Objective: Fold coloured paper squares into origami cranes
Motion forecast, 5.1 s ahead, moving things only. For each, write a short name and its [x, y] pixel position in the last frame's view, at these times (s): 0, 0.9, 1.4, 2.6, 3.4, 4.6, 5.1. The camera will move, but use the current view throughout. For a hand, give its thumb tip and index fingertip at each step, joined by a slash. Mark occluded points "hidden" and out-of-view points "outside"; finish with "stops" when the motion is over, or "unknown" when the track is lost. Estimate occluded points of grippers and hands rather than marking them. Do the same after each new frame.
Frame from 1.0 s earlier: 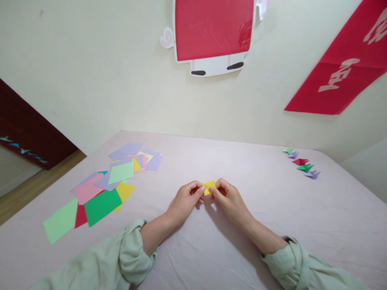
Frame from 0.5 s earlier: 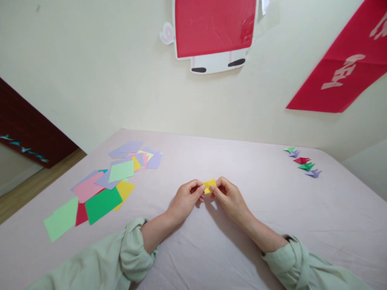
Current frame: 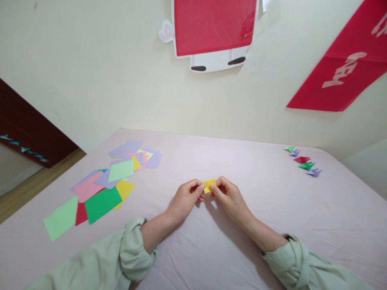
yellow folded origami paper: [209, 185] [207, 191] [207, 184] [205, 179] [206, 183] [206, 193] [204, 194]
left hand: [207, 185]/[206, 193] [206, 187]/[207, 192] [205, 182]/[203, 187] [202, 180]/[199, 184] [205, 187]/[202, 190] [209, 190]/[206, 191] [207, 191]/[206, 193]

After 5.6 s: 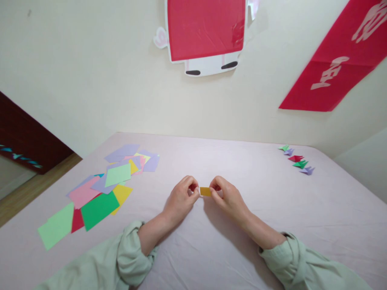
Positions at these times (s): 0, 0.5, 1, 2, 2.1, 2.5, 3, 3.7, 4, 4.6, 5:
yellow folded origami paper: [206, 192] [206, 194] [204, 188] [200, 187] [202, 185] [204, 187] [205, 186] [199, 181] stops
left hand: [197, 188]/[198, 191] [205, 191]/[205, 196] [202, 185]/[202, 191] [197, 181]/[195, 183] [197, 181]/[194, 183] [201, 186]/[198, 185] [199, 189]/[203, 188] [197, 184]/[195, 181] stops
right hand: [213, 189]/[212, 192] [209, 190]/[208, 193] [210, 184]/[209, 186] [215, 183]/[214, 186] [212, 185]/[211, 186] [212, 187]/[210, 187] [214, 188]/[210, 189] [212, 186]/[208, 185] [212, 186]/[207, 187] [267, 128]/[286, 102] [212, 183]/[208, 183]

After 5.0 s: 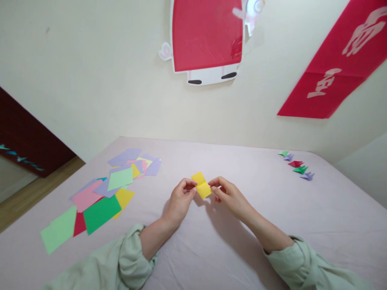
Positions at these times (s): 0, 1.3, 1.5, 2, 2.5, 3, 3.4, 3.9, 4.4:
yellow folded origami paper: [201, 185] [202, 186] [203, 188] [206, 189] [202, 189] [203, 193] [201, 189] [201, 195] [200, 194]
left hand: [197, 189]/[196, 185] [197, 190]/[196, 187] [198, 190]/[197, 188] [204, 193]/[204, 191] [199, 189]/[197, 190] [203, 189]/[200, 188] [202, 186]/[201, 184] [204, 191]/[204, 190] [203, 189]/[203, 192]
right hand: [213, 188]/[208, 188] [210, 186]/[210, 195] [208, 190]/[209, 196] [209, 192]/[210, 198] [209, 191]/[212, 196] [208, 190]/[207, 194] [216, 191]/[209, 181] [217, 195]/[203, 192] [211, 200]/[204, 199]

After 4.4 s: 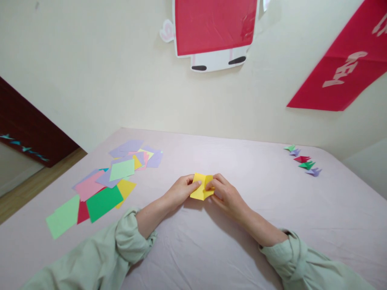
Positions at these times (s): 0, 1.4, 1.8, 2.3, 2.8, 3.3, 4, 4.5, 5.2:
yellow folded origami paper: [203, 186] [209, 181] [208, 183] [208, 183] [208, 182] [207, 181] [207, 188] [207, 191] [206, 195]
left hand: [205, 181]/[205, 184] [203, 188]/[209, 187] [205, 186]/[205, 186] [209, 187]/[208, 184] [207, 188]/[206, 185] [207, 189]/[207, 188] [206, 187]/[204, 196] [206, 189]/[205, 196] [205, 190]/[204, 198]
right hand: [213, 193]/[207, 191] [213, 187]/[210, 189] [212, 189]/[208, 184] [211, 187]/[210, 183] [209, 187]/[210, 187] [209, 188]/[211, 189] [209, 187]/[208, 191] [209, 189]/[208, 193] [210, 192]/[210, 196]

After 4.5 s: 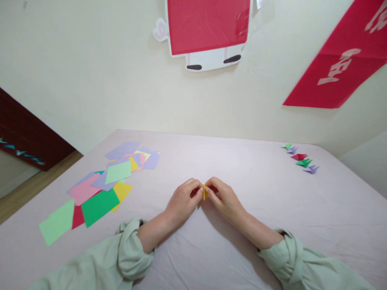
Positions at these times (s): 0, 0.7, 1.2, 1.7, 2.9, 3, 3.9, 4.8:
left hand: [203, 189]/[203, 197] [203, 190]/[202, 199] [204, 193]/[203, 201] [204, 190]/[204, 197] [205, 190]/[206, 197] [205, 191]/[206, 197] [202, 185]/[200, 191] [203, 185]/[201, 190]
right hand: [206, 189]/[205, 193] [207, 193]/[208, 197] [208, 194]/[208, 199] [206, 189]/[205, 185] [207, 190]/[207, 190] [207, 191]/[207, 190] [207, 188]/[207, 186] [205, 187]/[209, 192]

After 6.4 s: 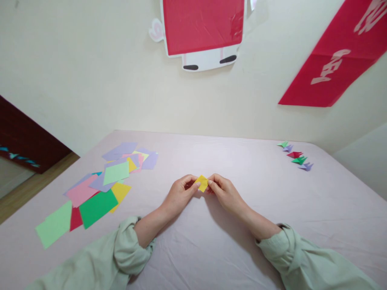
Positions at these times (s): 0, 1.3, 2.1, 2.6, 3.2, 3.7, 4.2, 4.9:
left hand: [202, 183]/[203, 187] [205, 188]/[204, 183] [196, 182]/[195, 184] [201, 186]/[197, 185] [200, 188]/[203, 182] [201, 188]/[204, 190] [201, 190]/[203, 192] [201, 189]/[199, 184]
right hand: [207, 181]/[207, 189] [209, 177]/[208, 186] [207, 190]/[203, 180] [205, 186]/[203, 187] stops

